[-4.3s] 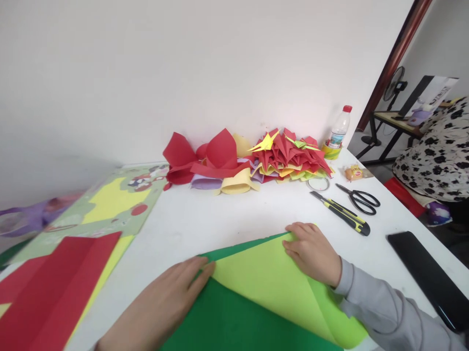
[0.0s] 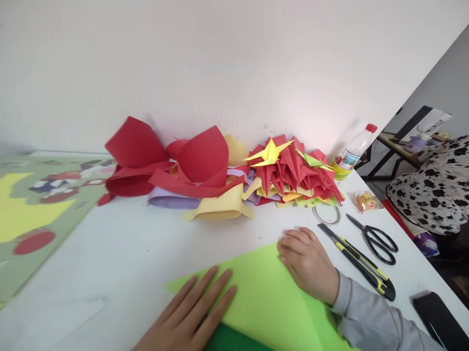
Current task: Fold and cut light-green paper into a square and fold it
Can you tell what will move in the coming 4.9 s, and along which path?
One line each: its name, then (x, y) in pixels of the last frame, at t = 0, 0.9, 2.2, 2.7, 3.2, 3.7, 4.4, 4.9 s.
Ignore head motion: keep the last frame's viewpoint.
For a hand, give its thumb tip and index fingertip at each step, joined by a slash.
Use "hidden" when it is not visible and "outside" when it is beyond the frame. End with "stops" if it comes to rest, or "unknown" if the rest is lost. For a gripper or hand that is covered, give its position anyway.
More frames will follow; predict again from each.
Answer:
light-green paper sheet: (270, 297) (281, 295) (272, 300) (274, 301) (271, 301) (275, 305) (280, 308) (276, 306)

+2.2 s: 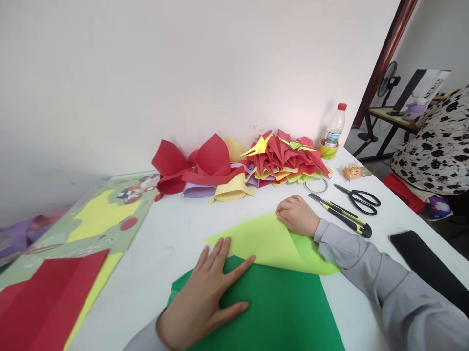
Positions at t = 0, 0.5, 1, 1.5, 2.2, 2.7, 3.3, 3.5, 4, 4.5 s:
left hand: (242, 299)/(253, 257) (259, 311)/(268, 264) (270, 316)/(280, 268) (283, 319)/(295, 277) (303, 341)/(314, 284) outside/(313, 285) (305, 340)/(313, 285) (299, 330)/(304, 282) (297, 337)/(305, 288) (300, 345)/(315, 292)

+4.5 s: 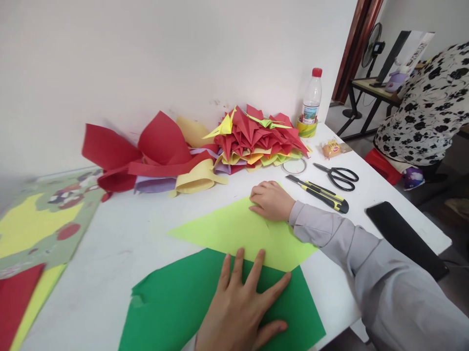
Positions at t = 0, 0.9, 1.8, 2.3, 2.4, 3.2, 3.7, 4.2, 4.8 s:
light-green paper sheet: (248, 234) (251, 235) (256, 237) stops
left hand: (279, 322)/(291, 274) (260, 290)/(251, 257) (228, 247)/(201, 245) (210, 230)/(186, 234) (210, 229)/(185, 233) (220, 253)/(216, 258) (214, 241)/(208, 246) (203, 226)/(189, 232) (196, 226)/(185, 231)

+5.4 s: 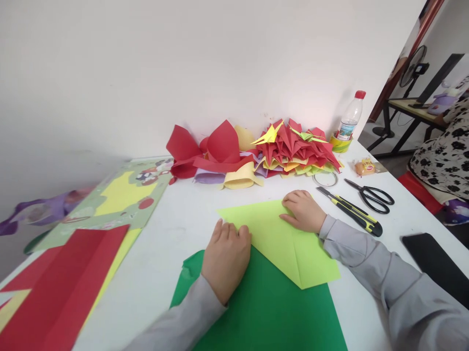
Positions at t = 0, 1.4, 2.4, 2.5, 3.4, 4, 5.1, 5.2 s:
light-green paper sheet: (282, 240) (279, 237) (252, 225) (251, 223) (266, 207) (267, 201) (247, 211) (243, 210)
left hand: (244, 236)/(242, 242) (303, 322)/(299, 331) (272, 263)/(279, 255) (272, 262)/(281, 254) (229, 228)/(239, 223) (195, 211)/(201, 210) (235, 230)/(248, 225) (231, 228)/(244, 223)
right hand: (280, 217)/(283, 209) (280, 217)/(283, 208) (281, 254)/(280, 258) (281, 254)/(280, 257) (306, 222)/(298, 221) (311, 217)/(303, 216) (296, 233)/(290, 235) (300, 230)/(294, 232)

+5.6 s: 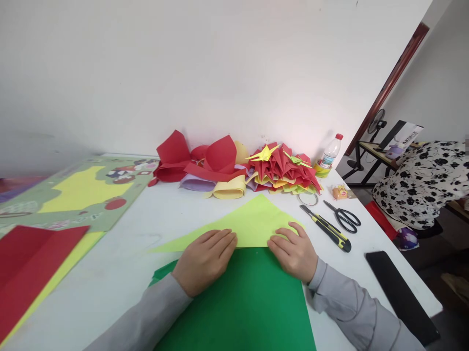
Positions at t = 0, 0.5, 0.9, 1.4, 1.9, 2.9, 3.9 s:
light-green paper sheet: (242, 225) (240, 236) (262, 224) (269, 216) (256, 226) (233, 219) (247, 275)
left hand: (232, 245)/(240, 242) (253, 267)/(262, 260) (231, 246)/(241, 243) (197, 220)/(203, 221) (245, 252)/(250, 246) (214, 239)/(232, 230) (220, 237)/(236, 241)
right hand: (272, 245)/(267, 245) (263, 256)/(262, 258) (278, 243)/(271, 244) (288, 234)/(280, 233) (273, 246)/(267, 246) (282, 244)/(279, 248) (287, 236)/(277, 238)

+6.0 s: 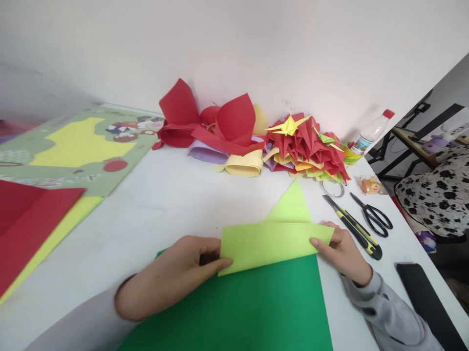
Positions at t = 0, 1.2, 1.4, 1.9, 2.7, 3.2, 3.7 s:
left hand: (233, 259)/(215, 277) (270, 297)/(283, 264) (271, 300)/(283, 262) (269, 301)/(285, 261) (271, 300)/(284, 259) (278, 316)/(279, 270) (285, 310)/(267, 266)
right hand: (311, 240)/(313, 252) (310, 234)/(314, 223) (311, 232)/(315, 222) (312, 238)/(312, 224) (288, 245)/(289, 223) (284, 245)/(280, 223) (287, 246)/(282, 224)

